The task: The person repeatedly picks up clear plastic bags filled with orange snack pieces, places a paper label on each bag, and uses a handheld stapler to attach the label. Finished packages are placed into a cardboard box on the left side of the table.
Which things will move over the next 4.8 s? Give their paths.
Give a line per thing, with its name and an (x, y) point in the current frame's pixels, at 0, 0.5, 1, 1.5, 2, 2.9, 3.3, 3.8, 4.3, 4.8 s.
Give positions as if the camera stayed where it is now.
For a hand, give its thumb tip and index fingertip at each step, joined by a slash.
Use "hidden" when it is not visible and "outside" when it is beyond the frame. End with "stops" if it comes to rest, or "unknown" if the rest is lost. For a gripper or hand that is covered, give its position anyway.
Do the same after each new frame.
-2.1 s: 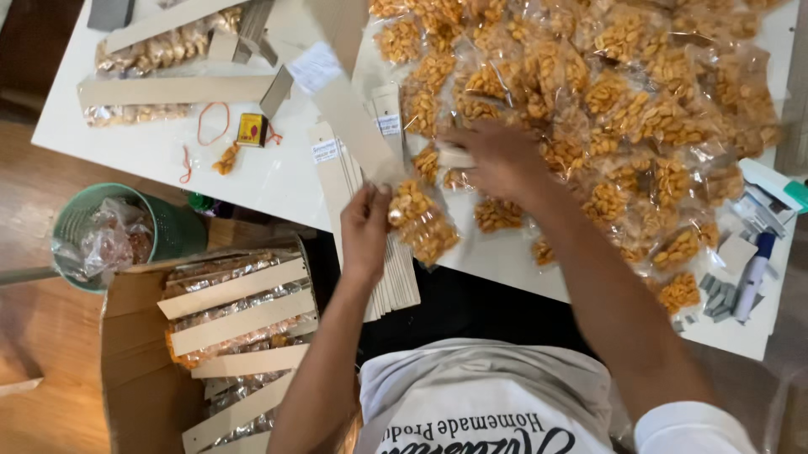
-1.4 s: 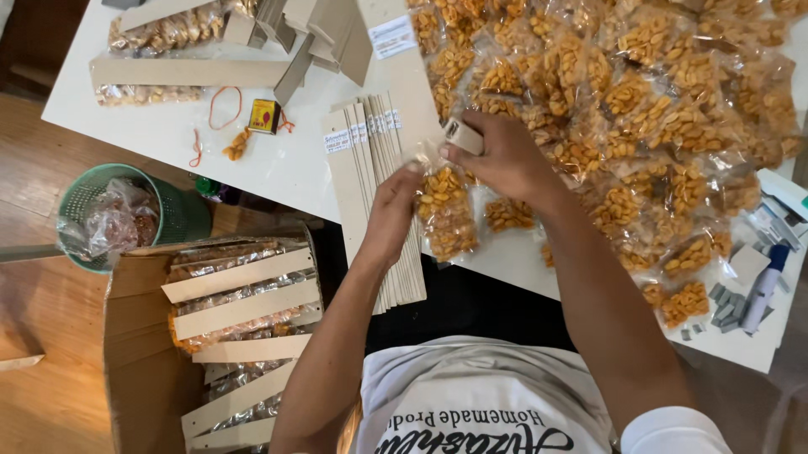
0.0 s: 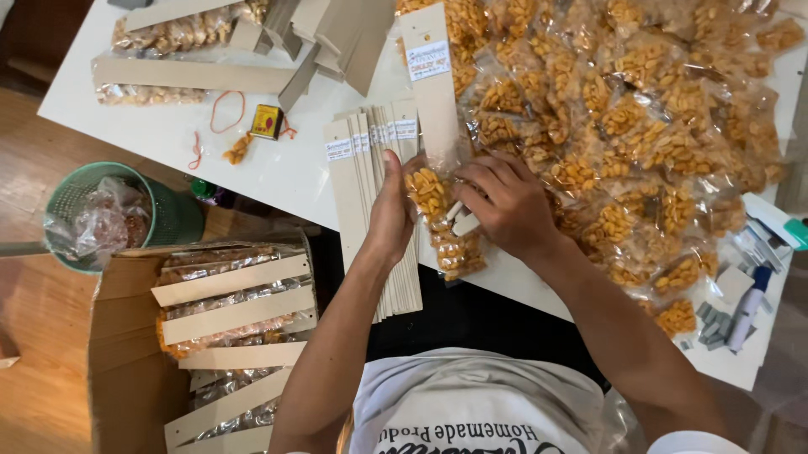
beige handheld stapler: (463, 221) (498, 164) (511, 151) (523, 102) (580, 100) (524, 144) (523, 117) (619, 148) (520, 125) (526, 121)
labeled cardboard strip with snack bags: (441, 139) (446, 134) (454, 136) (468, 142) (480, 147) (480, 148) (486, 162) (462, 152) (484, 162) (497, 168)
clear bag of orange snacks: (427, 190) (450, 214) (462, 217) hidden hidden hidden hidden hidden hidden hidden
clear bag of orange snacks: hidden (471, 211) (464, 190) (472, 189) (484, 194) hidden hidden hidden hidden hidden
clear bag of orange snacks: hidden hidden hidden hidden hidden hidden hidden hidden (485, 174) (491, 192)
left hand: (388, 146)/(434, 145) (439, 155)/(457, 163) (457, 171)/(461, 151) (455, 167)/(449, 201) (463, 170)/(475, 166) (464, 146)/(483, 164) (473, 173)/(483, 164) (453, 147)/(464, 158) (469, 141)/(482, 165) (485, 177)/(491, 156)
right hand: (454, 187)/(458, 187) (466, 185)/(474, 163) (486, 158)/(488, 157) (518, 80)/(483, 113) (556, 93)/(572, 100) (498, 150)/(510, 149) (537, 74)/(494, 101) (595, 158)/(615, 146) (493, 139)/(505, 125) (558, 63)/(510, 105)

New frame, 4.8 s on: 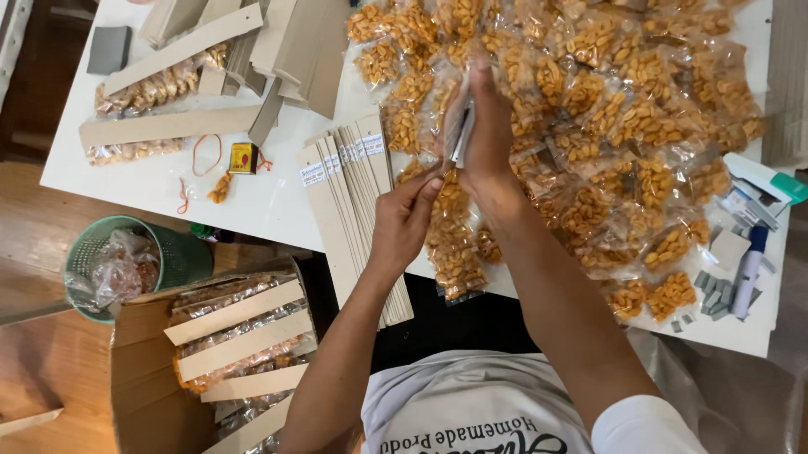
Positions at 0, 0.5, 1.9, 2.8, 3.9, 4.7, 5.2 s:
beige handheld stapler: (463, 126) (527, 102) (492, 315) (454, 256) (474, 229) (662, 125) (503, 156)
labeled cardboard strip with snack bags: (448, 174) (425, 174) (411, 186) (411, 185) (289, 413) hidden hidden
fanned stack of labeled cardboard strips: (353, 221) (353, 221) (353, 221) (353, 221) (353, 221) (374, 197) (372, 216)
clear bag of orange snacks: (449, 197) (426, 175) hidden hidden hidden hidden hidden
clear bag of orange snacks: hidden (479, 140) (401, 159) (402, 157) hidden hidden hidden
left hand: (440, 184)/(445, 162) (403, 151)/(403, 138) (377, 139)/(391, 151) (380, 139)/(392, 153) (334, 381)/(313, 360) (405, 295)/(387, 264) (385, 300)/(342, 273)
right hand: (479, 67)/(447, 113) (483, 117)/(479, 108) (499, 300)/(467, 275) (444, 253)/(449, 238) (478, 230)/(471, 213) (642, 120)/(671, 96) (506, 161)/(496, 138)

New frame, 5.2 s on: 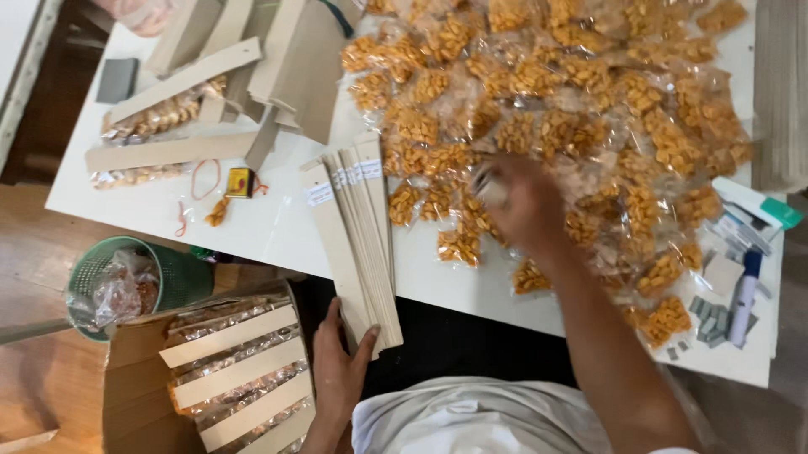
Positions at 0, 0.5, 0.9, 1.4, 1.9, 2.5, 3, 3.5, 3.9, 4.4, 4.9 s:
beige handheld stapler: (490, 188) (406, 202) (487, 212) (409, 253) (438, 229) (468, 187) (438, 201) (444, 244) (428, 312) (441, 186) (419, 241)
labeled cardboard strip with snack bags: (341, 252) (341, 262) (353, 254) (292, 171) (369, 122) (391, 131) (435, 180) (373, 133) (394, 155) (402, 135) (334, 140)
fanned stack of labeled cardboard strips: (359, 246) (338, 253) stops
clear bag of orange snacks: hidden hidden (426, 223) (407, 221) (410, 282) (414, 263) (432, 254) (410, 245) hidden hidden hidden
left hand: (373, 329)/(332, 300) (353, 322)/(335, 296) (345, 317)/(341, 336) (331, 285)/(331, 265) (373, 244)/(414, 251) (400, 236)/(408, 213) (423, 245)/(401, 208) (399, 220)/(407, 222) (407, 219)/(417, 232) (399, 229)/(413, 251) (375, 222)/(379, 211)
right hand: (493, 193)/(482, 171) (406, 210)/(408, 192) (477, 217)/(474, 197) (423, 243)/(418, 234) (415, 245)/(425, 218) (419, 213)/(438, 191) (450, 156)/(426, 180) (437, 206)/(446, 213) (402, 282)/(411, 280) (405, 166)/(419, 151) (448, 175)/(450, 166)

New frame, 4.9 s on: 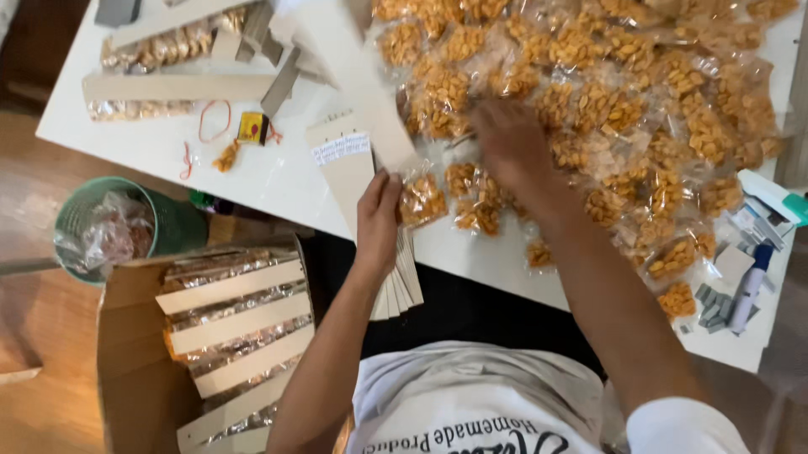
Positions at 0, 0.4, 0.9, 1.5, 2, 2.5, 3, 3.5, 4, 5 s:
beige handheld stapler: (450, 201) (428, 238) (437, 133) (410, 191) (448, 104) (441, 79) (445, 117) (425, 101) (436, 117) (473, 103)
labeled cardboard strip with snack bags: (360, 88) (390, 94) (416, 85) (342, 88) (362, 84) (377, 85) (374, 91) (387, 102) (370, 122) (382, 106)
clear bag of orange snacks: hidden (416, 195) (422, 197) (397, 204) hidden hidden hidden hidden hidden hidden
clear bag of orange snacks: hidden hidden hidden (394, 153) (415, 183) (423, 190) (416, 185) hidden hidden hidden
clear bag of orange snacks: hidden hidden hidden hidden hidden hidden (459, 138) (419, 182) (411, 186) hidden
left hand: (398, 180)/(400, 170) (404, 167)/(422, 176) (415, 183)/(422, 176) (378, 160)/(394, 155) (386, 167)/(403, 185) (390, 168)/(395, 200) (386, 156)/(403, 166) (396, 169)/(416, 175) (388, 165)/(400, 157) (392, 168)/(403, 169)
right hand: (475, 138)/(478, 129) (418, 207)/(423, 207) (442, 83)/(425, 115) (420, 152)/(421, 144) (424, 90)/(414, 112) (431, 89)/(427, 42) (434, 142)/(421, 131) (408, 77)/(407, 111) (466, 110)/(455, 102) (428, 126)/(445, 114)

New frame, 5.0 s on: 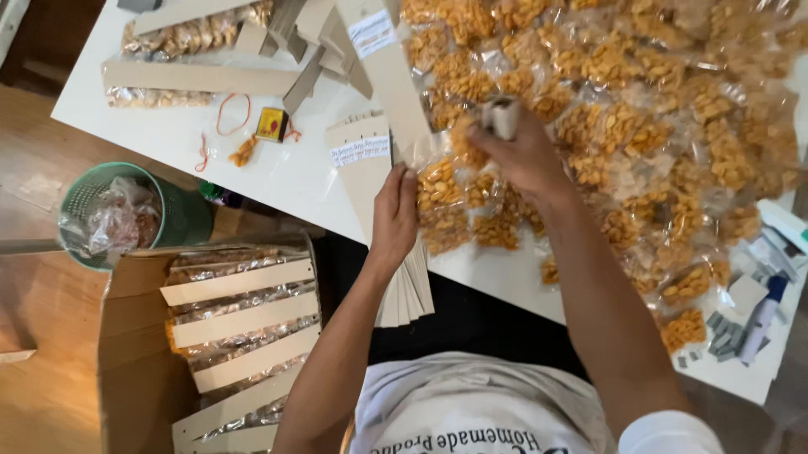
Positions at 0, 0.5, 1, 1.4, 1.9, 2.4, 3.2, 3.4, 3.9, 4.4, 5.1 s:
beige handheld stapler: (501, 119) (457, 128) (470, 145) (552, 239) (556, 164) (475, 124) (532, 124) (534, 116) (556, 119) (494, 141) (494, 137)
labeled cardboard strip with snack bags: (407, 113) (428, 124) (419, 145) (501, 172) (490, 163) (429, 144) (471, 140) (456, 138) (459, 144) (466, 151) (470, 152)
left hand: (413, 176)/(423, 178) (425, 184)/(437, 187) (427, 185)/(437, 191) (477, 245)/(484, 260) (486, 222)/(499, 214) (430, 198)/(438, 200) (468, 201)/(478, 215) (457, 189)/(455, 212) (456, 184)/(466, 189) (459, 201)/(467, 190) (462, 199)/(469, 187)
right hand: (454, 138)/(472, 127) (458, 75)/(465, 129) (444, 149)/(498, 86) (638, 296)/(598, 268) (714, 320)/(727, 317) (691, 264)/(718, 259) (562, 122)/(565, 113) (567, 58)/(595, 21) (535, 108)/(539, 94) (499, 107)/(485, 145) (499, 107)/(476, 134)

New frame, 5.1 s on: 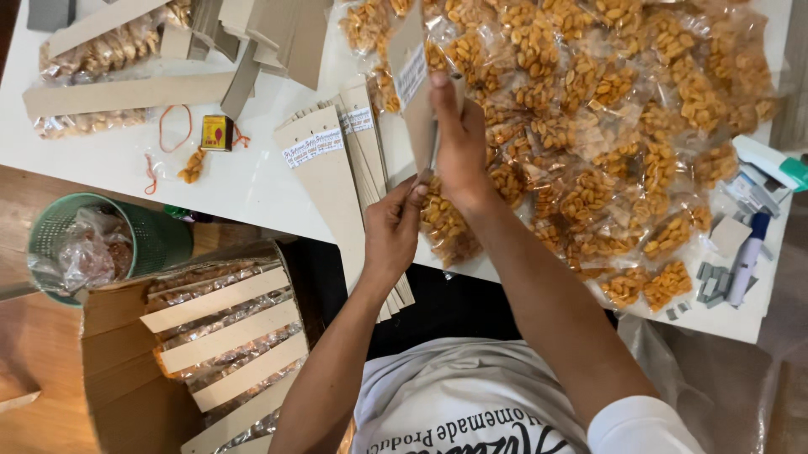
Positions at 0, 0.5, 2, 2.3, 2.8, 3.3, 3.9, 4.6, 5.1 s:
beige handheld stapler: (442, 120) (499, 107) (444, 117) (444, 100) (459, 128) (401, 222) (441, 86) (553, 75) (471, 146)
labeled cardboard strip with snack bags: (422, 139) (392, 130) (399, 138) (398, 145) (406, 159) (398, 147) (416, 170) (412, 164) (426, 175)
clear bag of orange snacks: hidden (470, 157) (412, 177) (414, 183) (424, 182) hidden hidden hidden hidden
clear bag of orange snacks: hidden hidden hidden hidden hidden (394, 160) (419, 178) (410, 165) hidden
left hand: (423, 189)/(431, 174) (383, 163)/(387, 150) (359, 141)/(393, 170) (385, 161)/(405, 182) (396, 157)/(414, 164) (348, 131)/(393, 139) (392, 168)/(413, 162) (384, 148)/(386, 138) (407, 139)/(416, 132)
right hand: (440, 88)/(425, 119) (444, 120)/(477, 97) (425, 136)/(435, 133) (408, 104)/(419, 119) (448, 144)/(458, 120) (392, 184)/(399, 188) (423, 54)/(404, 83) (526, 104)/(543, 89) (427, 138)/(445, 158)

